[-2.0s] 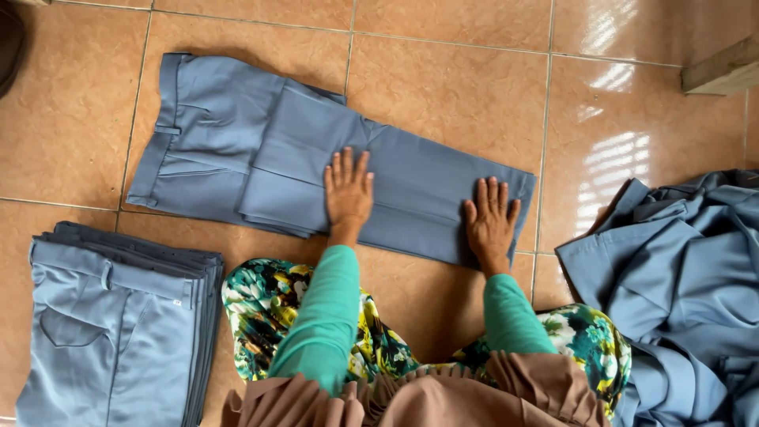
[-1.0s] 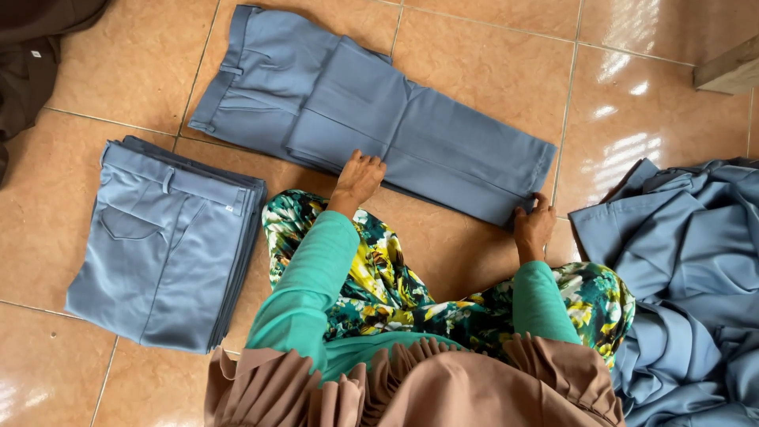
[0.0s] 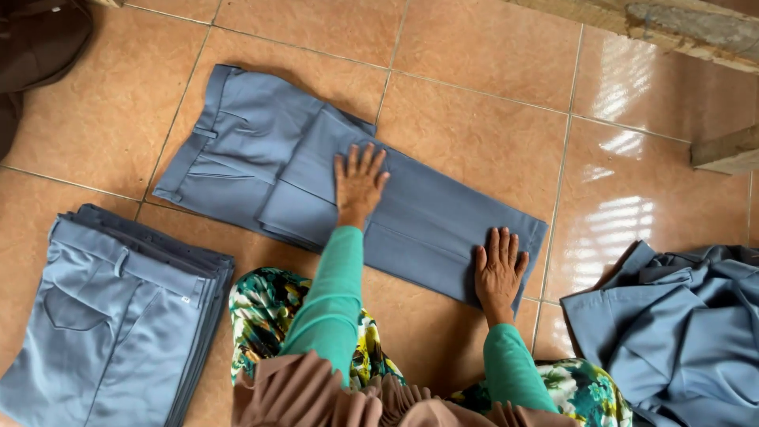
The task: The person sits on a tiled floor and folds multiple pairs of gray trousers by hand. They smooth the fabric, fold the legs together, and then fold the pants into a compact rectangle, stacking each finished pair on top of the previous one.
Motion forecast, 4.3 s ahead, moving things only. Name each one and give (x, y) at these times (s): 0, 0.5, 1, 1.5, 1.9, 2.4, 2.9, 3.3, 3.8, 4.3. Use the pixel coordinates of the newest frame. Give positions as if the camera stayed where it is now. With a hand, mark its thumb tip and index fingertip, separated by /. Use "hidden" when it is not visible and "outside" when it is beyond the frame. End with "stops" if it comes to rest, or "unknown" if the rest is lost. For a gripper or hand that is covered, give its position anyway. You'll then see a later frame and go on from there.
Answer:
blue-gray trousers: (344, 190) (344, 190) (349, 194) (373, 212) (443, 271) (375, 218) (367, 207) stops
left hand: (386, 173)/(383, 152) (410, 187)/(409, 164) (396, 223)/(390, 200) (426, 221)/(417, 206) (533, 292)/(525, 271) (424, 217)/(445, 225) (392, 232)/(380, 214) (433, 256)/(446, 231) (462, 230)/(469, 205) (446, 236)/(448, 209)
right hand: (479, 248)/(495, 230) (469, 237)/(481, 217) (497, 262)/(534, 260) (565, 263)/(577, 250) (682, 316)/(690, 288) (461, 229)/(478, 205) (443, 255)/(448, 241) (444, 243)/(456, 225) (465, 229)/(478, 210) (484, 244)/(505, 226)

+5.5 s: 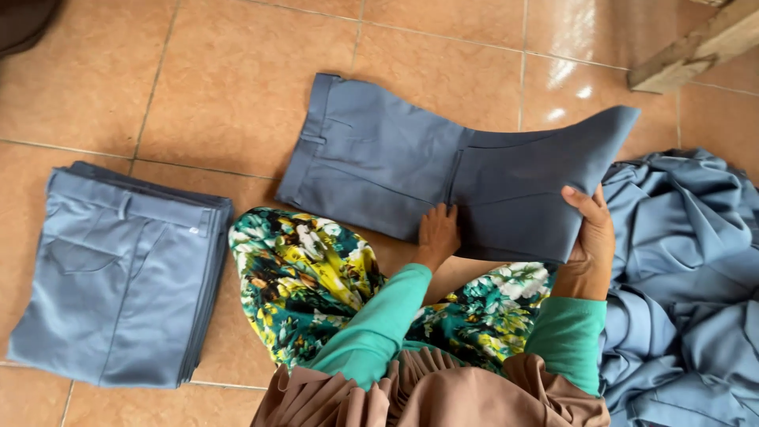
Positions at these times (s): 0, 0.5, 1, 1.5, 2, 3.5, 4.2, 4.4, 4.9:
blue-gray trousers: (451, 181) (415, 170) (414, 171) (407, 166) (407, 166) (423, 173) (380, 176) (397, 160) (412, 157)
left hand: (457, 228)/(455, 206) (369, 151)/(385, 158) (352, 161)/(336, 152) (385, 174)/(377, 154) (408, 141)/(409, 122) (378, 196)/(342, 190) (404, 147)/(367, 129) (435, 202)/(437, 227) (369, 192)/(353, 197)
right hand: (561, 191)/(585, 160) (402, 167)/(427, 138) (471, 188)/(473, 178) (444, 194)/(452, 175) (446, 149)/(457, 132) (420, 252)/(443, 203) (420, 224)/(429, 209) (439, 201)/(437, 206) (458, 198)/(462, 192)

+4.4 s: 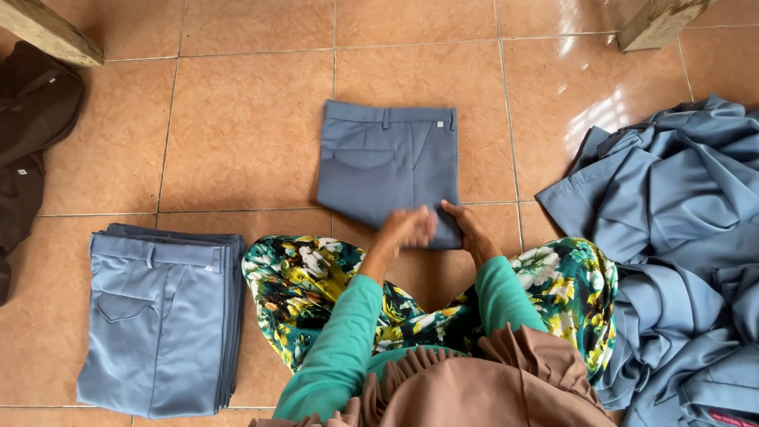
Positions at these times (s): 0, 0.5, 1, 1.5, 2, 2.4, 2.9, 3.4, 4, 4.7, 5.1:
blue-gray trousers: (390, 170) (403, 164) (406, 170) (406, 170) (406, 170) (406, 170) (406, 170) (406, 170) (407, 187) (413, 189) (277, 162)
left hand: (429, 204)/(436, 228) (367, 205)/(354, 212) (433, 212)/(424, 189) (441, 213)/(433, 185) (442, 209)/(434, 183) (401, 178)/(394, 156) (400, 192)/(388, 168) (400, 216)/(403, 216) (431, 241)/(412, 253) (396, 232)/(390, 233) (224, 244)/(217, 229)
right hand: (438, 202)/(439, 207) (455, 196)/(460, 189) (465, 174)/(474, 162) (465, 124)/(475, 127) (465, 130)/(481, 117) (433, 171)/(449, 152) (433, 189)/(445, 168) (466, 217)/(485, 191) (450, 203)/(463, 209) (480, 138)/(489, 139) (324, 79)/(344, 76)

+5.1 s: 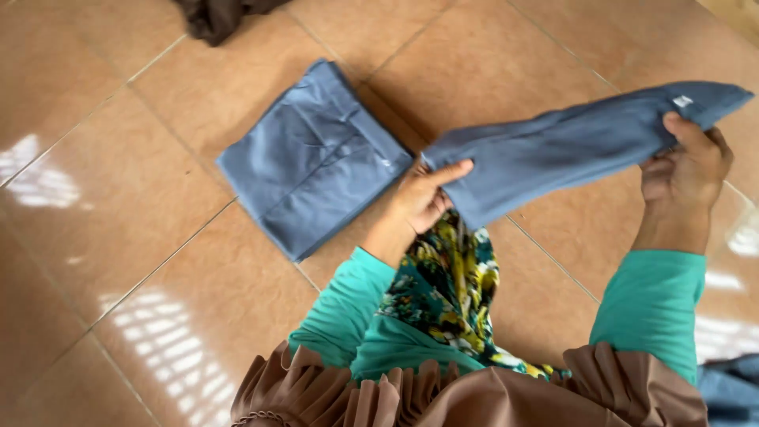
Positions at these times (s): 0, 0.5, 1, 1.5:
blue-gray trousers: (575, 148) (299, 160) (313, 161) (302, 157)
left hand: (471, 168)/(468, 150) (265, 222)/(250, 212) (283, 228)/(257, 217) (342, 185)/(323, 161)
right hand: (667, 118)/(686, 130) (375, 165)/(390, 155) (389, 173)/(410, 162) (369, 168)/(369, 140)

